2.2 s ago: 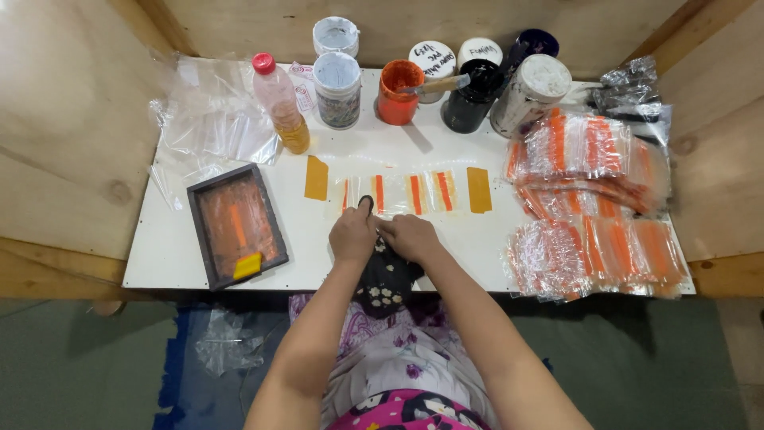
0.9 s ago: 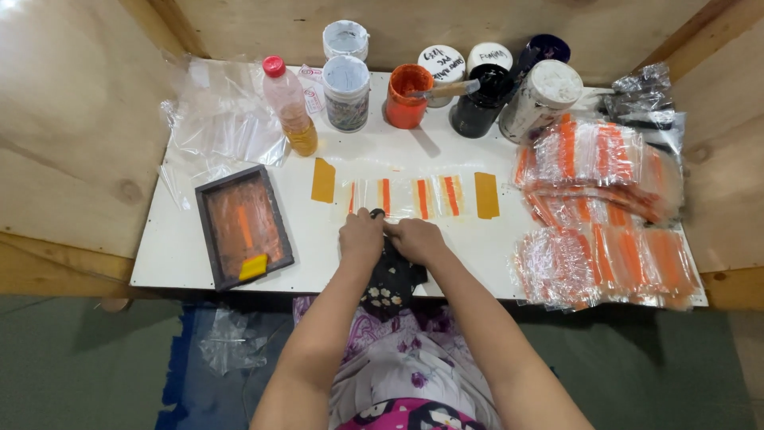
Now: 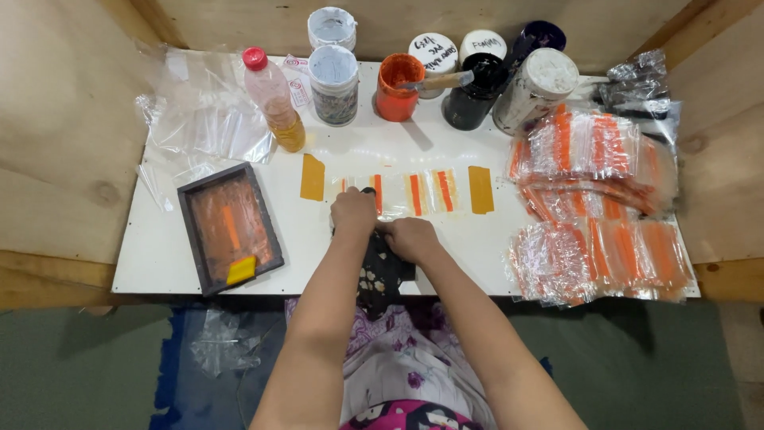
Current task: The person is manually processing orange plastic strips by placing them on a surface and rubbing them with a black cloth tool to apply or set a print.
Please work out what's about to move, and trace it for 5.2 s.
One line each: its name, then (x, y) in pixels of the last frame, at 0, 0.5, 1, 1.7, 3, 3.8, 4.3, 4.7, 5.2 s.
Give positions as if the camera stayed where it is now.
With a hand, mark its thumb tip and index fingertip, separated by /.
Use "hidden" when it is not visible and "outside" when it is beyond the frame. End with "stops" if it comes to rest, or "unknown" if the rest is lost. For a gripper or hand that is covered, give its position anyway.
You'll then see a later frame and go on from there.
black floral cloth: (377, 270) (377, 262) (387, 262) (447, 257) (451, 278) (441, 288) (432, 295) stops
clear plastic strip with four orange stripes: (396, 193) (396, 193) (405, 194) (413, 202) (393, 206) stops
left hand: (372, 202)/(361, 209) (363, 194)/(363, 192) (389, 213)/(388, 208) (419, 252)/(411, 235) (446, 257)/(424, 222) (444, 266)/(431, 232) (439, 266)/(428, 236) stops
right hand: (385, 236)/(381, 235) (388, 236)/(379, 230) (400, 222)/(395, 207) (529, 222)/(520, 221) (504, 225)/(511, 229) (444, 222)/(433, 213) (436, 240)/(417, 228) (430, 233)/(416, 223) (432, 218)/(419, 204)

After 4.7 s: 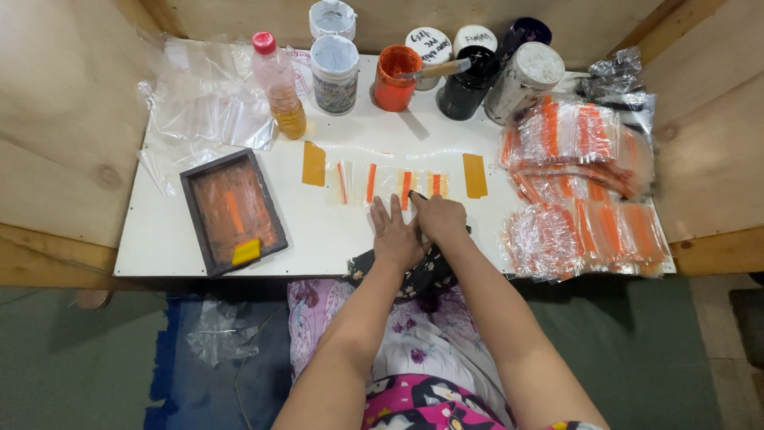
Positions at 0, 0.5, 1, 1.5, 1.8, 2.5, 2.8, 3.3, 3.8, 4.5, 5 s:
right hand: (424, 211)/(410, 202) (426, 197)/(413, 186) (440, 181)/(431, 161) (432, 220)/(410, 214) (429, 220)/(409, 214) (426, 202)/(410, 181) (430, 191)/(412, 172) (424, 193)/(412, 178) (406, 194)/(395, 187) (402, 192)/(395, 186) (415, 189)/(405, 179)

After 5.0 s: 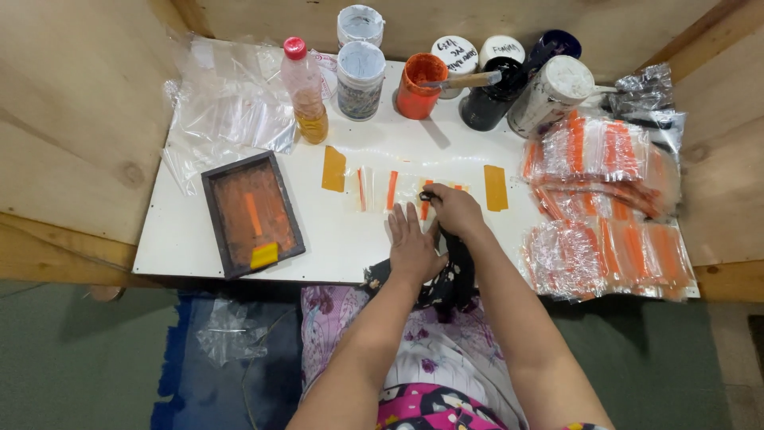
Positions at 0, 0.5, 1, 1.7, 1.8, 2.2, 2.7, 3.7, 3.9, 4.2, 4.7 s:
black floral cloth: (451, 277) (451, 277) (451, 274) (450, 275) (450, 276) (449, 275) (448, 275) (474, 272) (484, 270) stops
left hand: (451, 257)/(437, 219) (449, 254)/(436, 222) (447, 257)/(435, 224) (446, 254)/(434, 223) (445, 252)/(434, 223) (442, 255)/(434, 222) (437, 250)/(437, 219) (468, 261)/(458, 224) (483, 260)/(472, 221) stops
right hand: (435, 200)/(424, 190) (419, 205)/(417, 200) (422, 197)/(419, 188) (419, 204)/(416, 202) (418, 207)/(415, 204) (421, 200)/(421, 195) (426, 185)/(425, 179) (501, 223)/(500, 216) (486, 209)/(482, 203) (474, 210)/(472, 207) (462, 222)/(466, 216)

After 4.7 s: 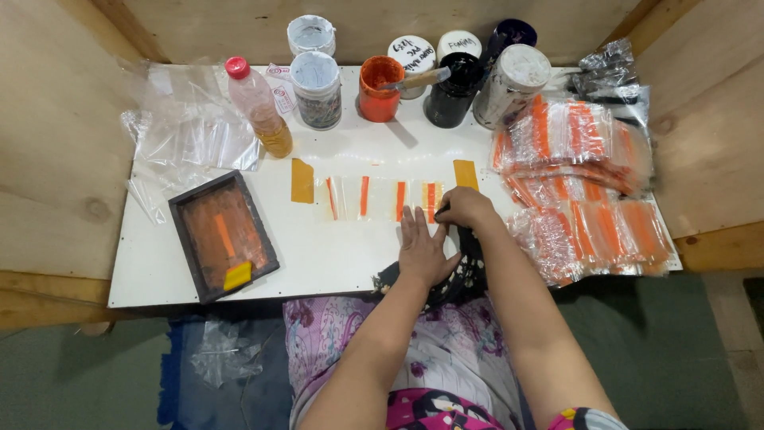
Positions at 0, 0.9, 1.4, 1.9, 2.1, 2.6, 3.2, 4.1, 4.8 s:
black floral cloth: (463, 270) (455, 269) (451, 263) (455, 257) (456, 257) (438, 268) (437, 270) (414, 269) (416, 271)
left hand: (463, 256)/(444, 222) (454, 256)/(443, 219) (440, 248)/(442, 219) (435, 244)/(442, 216) (432, 243)/(444, 209) (417, 230)/(417, 227) (378, 198)/(382, 199) (412, 221)/(417, 221) (414, 223)/(418, 222)
right hand: (437, 220)/(442, 213) (440, 202)/(447, 199) (437, 189)/(448, 184) (450, 178)/(458, 181) (456, 194)/(458, 195) (426, 222)/(422, 218) (390, 247)/(384, 231) (433, 235)/(421, 220) (433, 239)/(422, 224)

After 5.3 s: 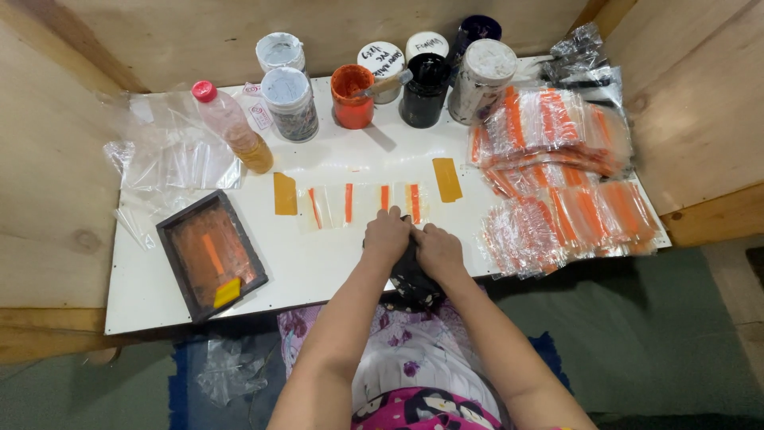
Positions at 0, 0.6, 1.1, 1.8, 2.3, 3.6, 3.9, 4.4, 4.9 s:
black floral cloth: (411, 276) (410, 277) (409, 276) (410, 276) (410, 272) (407, 261) (411, 268) (411, 278) (402, 273)
left hand: (404, 224)/(404, 223) (408, 225)/(405, 219) (406, 215)/(402, 214) (405, 213)/(403, 210) (404, 211)/(403, 206) (394, 177)/(394, 172) (409, 218)/(398, 240) (384, 243)/(378, 250) (366, 254)/(357, 259)
right hand: (422, 241)/(412, 230) (421, 240)/(413, 232) (421, 242)/(412, 232) (416, 243)/(412, 229) (413, 240)/(411, 227) (417, 239)/(410, 221) (417, 242)/(412, 226) (414, 241)/(409, 227) (425, 229)/(431, 206)

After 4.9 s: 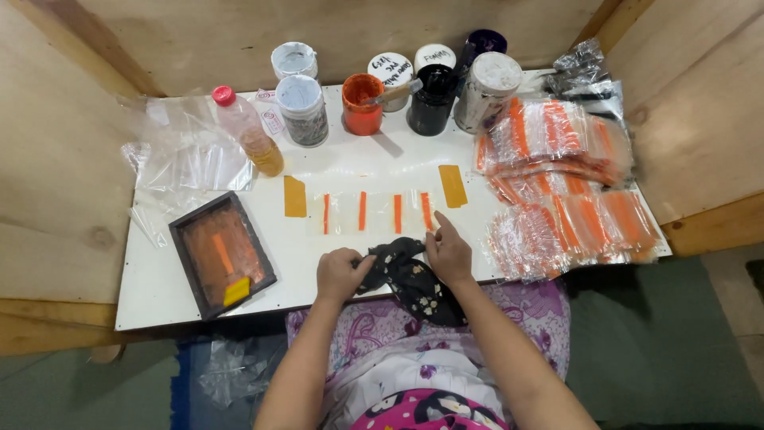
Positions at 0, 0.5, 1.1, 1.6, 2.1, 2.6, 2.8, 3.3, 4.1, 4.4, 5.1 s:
black floral cloth: (408, 277) (401, 275) (401, 275) (401, 275) (401, 275) (401, 275) (401, 275) (401, 275) (406, 281) (383, 276) (383, 235)
clear plastic strip with four orange stripes: (380, 213) (380, 213) (379, 216) (411, 216) (563, 203) (573, 222) (571, 227) (569, 226) (577, 226) stops
left hand: (372, 258)/(363, 263) (301, 227)/(297, 226) (305, 225)/(304, 229) (333, 216)/(327, 208) (489, 210)/(485, 199) (522, 240)/(517, 230) (520, 244)/(514, 234) (514, 239)/(513, 233) (391, 267)/(383, 256) (380, 281)/(375, 258) (376, 214)/(365, 200)
right hand: (430, 235)/(436, 213) (442, 214)/(447, 211) (440, 212)/(443, 216) (475, 199)/(472, 193) (647, 201)/(644, 191) (647, 212)/(643, 206) (646, 215)/(642, 208) (641, 219)/(637, 213) (460, 205)/(464, 196) (389, 276)/(381, 264) (379, 218)/(371, 200)

